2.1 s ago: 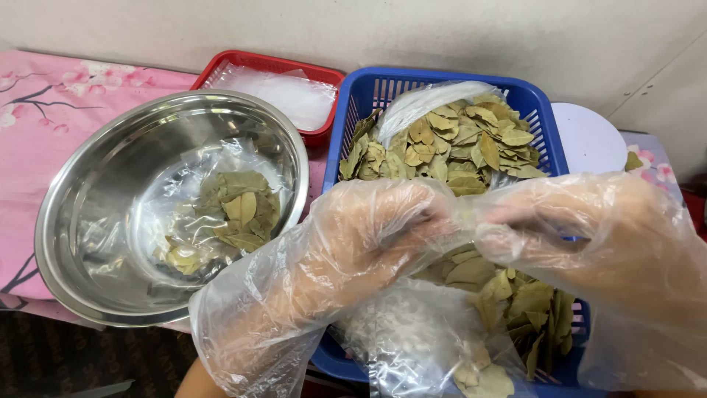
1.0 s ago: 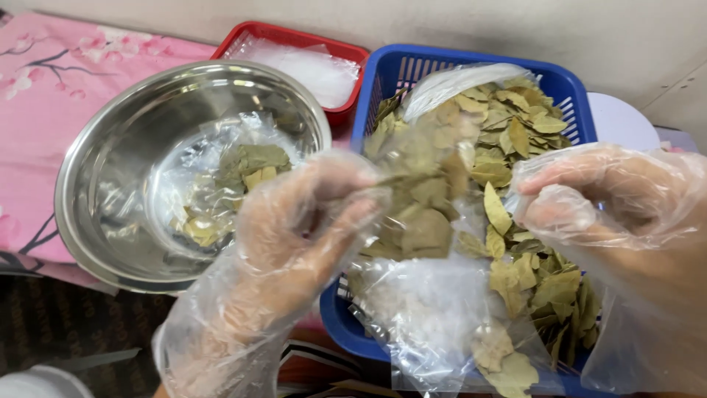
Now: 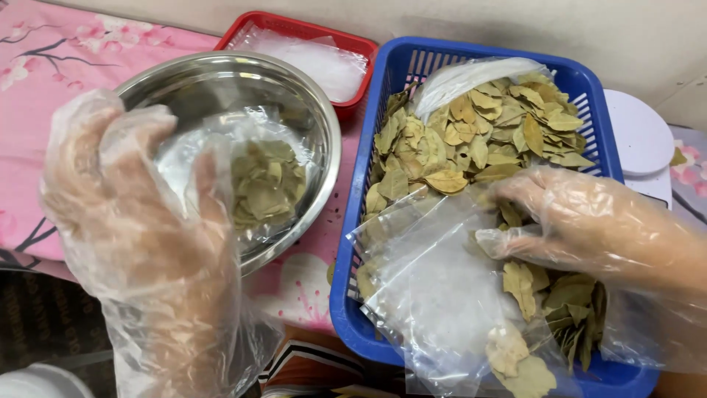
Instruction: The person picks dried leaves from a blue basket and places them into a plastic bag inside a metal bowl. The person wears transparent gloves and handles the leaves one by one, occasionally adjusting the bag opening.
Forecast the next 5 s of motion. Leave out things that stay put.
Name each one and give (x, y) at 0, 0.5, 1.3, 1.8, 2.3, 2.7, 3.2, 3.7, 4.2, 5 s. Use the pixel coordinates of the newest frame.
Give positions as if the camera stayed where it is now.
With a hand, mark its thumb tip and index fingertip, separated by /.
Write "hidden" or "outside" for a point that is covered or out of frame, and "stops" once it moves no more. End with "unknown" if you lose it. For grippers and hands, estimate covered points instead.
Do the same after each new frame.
clear plastic bag for dried leaves: (442, 243) (469, 230) (500, 210) (517, 216) (505, 221) (507, 214) (503, 221) (506, 217) (498, 218) (514, 227)
left hand: (211, 126)/(154, 116) (444, 233)/(438, 203) (496, 187)/(500, 147) (532, 215)/(562, 145) (506, 180)/(511, 180) (500, 161)/(515, 158) (515, 167)/(529, 177) (504, 174)/(519, 161) (493, 166)/(504, 105) (487, 219)/(525, 193)
right hand: (493, 248)/(492, 197) (505, 207)/(502, 201) (527, 196)/(588, 198) (499, 226)/(592, 231) (486, 237)/(575, 222) (519, 223)/(535, 196) (520, 224)/(531, 210) (555, 234)/(550, 167) (559, 286)/(523, 249) (614, 220)/(588, 202)

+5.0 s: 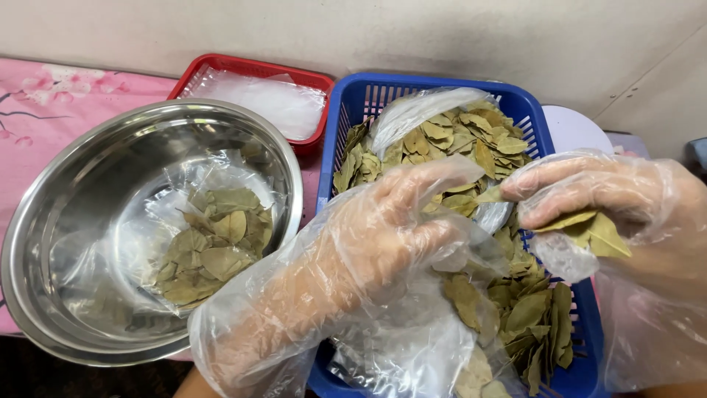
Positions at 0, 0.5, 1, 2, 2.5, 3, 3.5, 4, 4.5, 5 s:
clear plastic bag for dried leaves: (464, 254) (442, 236) (446, 236) (460, 241) (466, 240) (453, 236) (455, 234) (457, 242) (453, 234) (452, 238)
pinch of dried bay leaves: (583, 229) (484, 196) hidden hidden hidden hidden hidden hidden hidden hidden
pinch of dried bay leaves: hidden hidden hidden (528, 206) (466, 204) hidden hidden hidden hidden hidden
pinch of dried bay leaves: hidden hidden hidden hidden hidden (457, 192) (481, 168) (508, 189) (465, 196) hidden
left hand: (442, 246)/(468, 224) (414, 214)/(406, 206) (425, 217)/(444, 169) (436, 212)/(456, 173) (444, 211)/(464, 174) (412, 216)/(430, 210) (420, 220)/(425, 214) (398, 229)/(447, 217) (438, 209)/(430, 206) (433, 214)/(427, 215)
right hand: (552, 241)/(529, 224) (504, 213)/(470, 171) (508, 155)/(496, 152) (540, 222)/(535, 177) (485, 221)/(471, 189) (464, 228)/(453, 175) (485, 175)/(474, 168) (491, 194)/(494, 179) (503, 180)/(485, 180) (465, 244)/(461, 155)

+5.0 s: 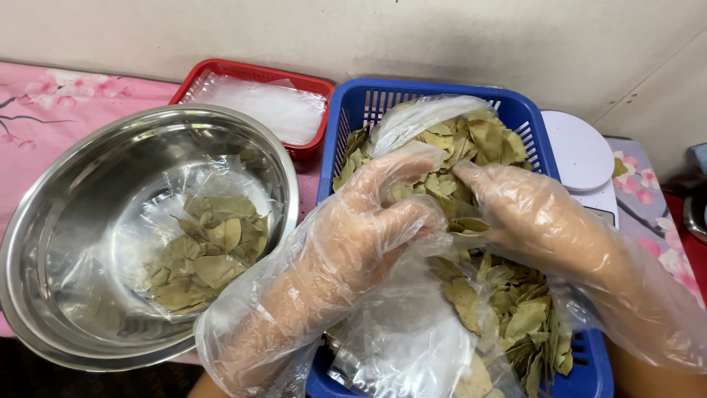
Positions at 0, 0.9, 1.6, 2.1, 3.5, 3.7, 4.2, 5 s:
pinch of dried bay leaves: hidden (516, 191) (458, 218) (444, 209) hidden hidden hidden hidden
pinch of dried bay leaves: hidden hidden hidden hidden (521, 203) (475, 209) (455, 220) (447, 208)
left hand: (430, 224)/(425, 225) (431, 235)/(440, 218) (439, 223)/(426, 216) (432, 226)/(424, 228) (440, 228)/(430, 224) (437, 228)/(430, 222) (420, 226)/(413, 227) (422, 233)/(433, 233)
right hand: (465, 252)/(460, 163) (490, 201)/(487, 204) (492, 206)/(494, 198) (454, 214)/(479, 217) (536, 212)/(546, 165) (489, 214)/(500, 179) (462, 213)/(475, 195) (462, 234)/(467, 215)

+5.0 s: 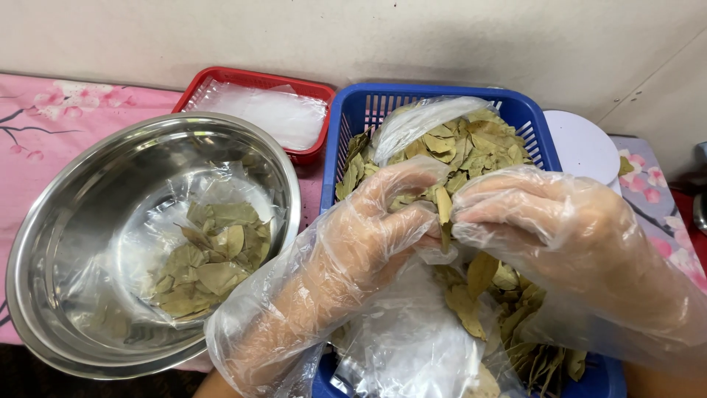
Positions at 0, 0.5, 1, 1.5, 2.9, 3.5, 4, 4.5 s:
clear plastic bag for dried leaves: (451, 260) (449, 259) (450, 257) (451, 256) (436, 240) (442, 252) (444, 252) (437, 251)
pinch of dried bay leaves: hidden hidden hidden hidden (494, 168) (442, 215) (450, 228) hidden
left hand: (421, 237)/(431, 237) (420, 233)/(433, 238) (416, 233)/(433, 229) (403, 245)/(432, 236) (418, 213)/(420, 216) (414, 214)/(416, 221) (412, 213)/(420, 220) (399, 203)/(419, 213)
right hand: (460, 238)/(464, 219) (467, 242)/(469, 214) (460, 202)/(459, 184) (449, 229)/(450, 216) (489, 185)/(487, 164) (460, 216)/(470, 228) (482, 213)/(519, 243) (460, 258)/(441, 224)

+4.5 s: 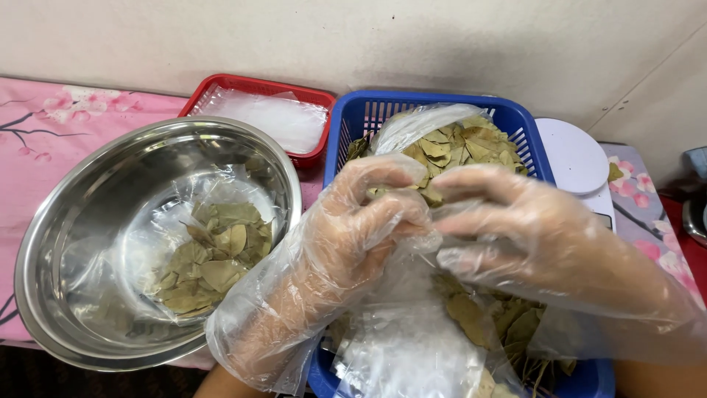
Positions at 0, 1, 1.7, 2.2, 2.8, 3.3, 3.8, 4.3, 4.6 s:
clear plastic bag for dried leaves: (436, 254) (485, 227) (475, 234) (483, 164) (496, 196) (472, 234) (450, 253) (326, 209) (210, 245)
left hand: (399, 208)/(419, 218) (432, 202)/(438, 189) (442, 216)/(448, 194) (399, 215)/(446, 150) (450, 243)/(388, 100) (468, 248)/(457, 232) (449, 233)/(428, 241) (284, 187)/(276, 188) (188, 194)/(172, 205)
right hand: (459, 262)/(440, 229) (535, 215)/(542, 188) (488, 228)/(507, 219) (570, 183)/(547, 141) (601, 176)/(574, 189) (483, 202)/(479, 147) (482, 216)/(473, 172) (473, 214)/(471, 158) (461, 225)/(445, 182)

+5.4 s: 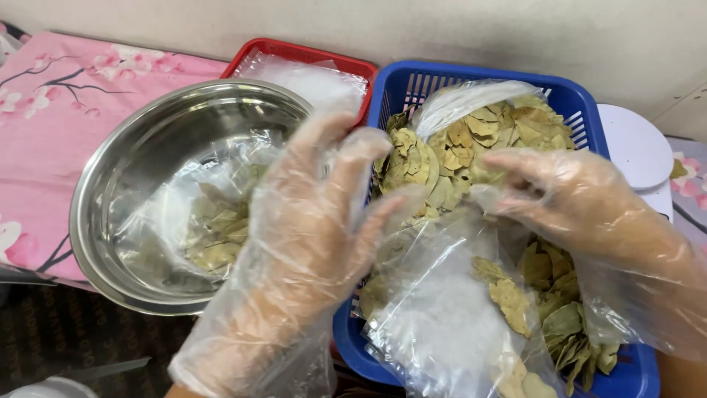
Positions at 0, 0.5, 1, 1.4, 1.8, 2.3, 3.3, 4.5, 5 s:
empty clear plastic bag: (464, 238) (502, 252) (529, 261) (536, 261) (526, 256) (516, 277) (498, 255) (500, 256) (507, 270)
pinch of dried bay leaves: hidden hidden hidden hidden hidden hidden hidden (523, 197) (529, 226)
left hand: (414, 177)/(380, 127) (501, 243)/(514, 182) (503, 240)/(532, 226) (542, 261)/(563, 234) (507, 214)/(525, 214) (539, 251)/(532, 259) (495, 210)/(509, 227) (498, 222)/(496, 204) (500, 237)/(498, 196)
right hand: (494, 208)/(483, 167) (512, 242)/(566, 233) (520, 323)/(638, 268) (535, 333)/(635, 263) (536, 335)/(629, 265) (541, 276)/(551, 237) (506, 220)/(496, 148) (545, 202)/(547, 176) (550, 244)/(536, 224)

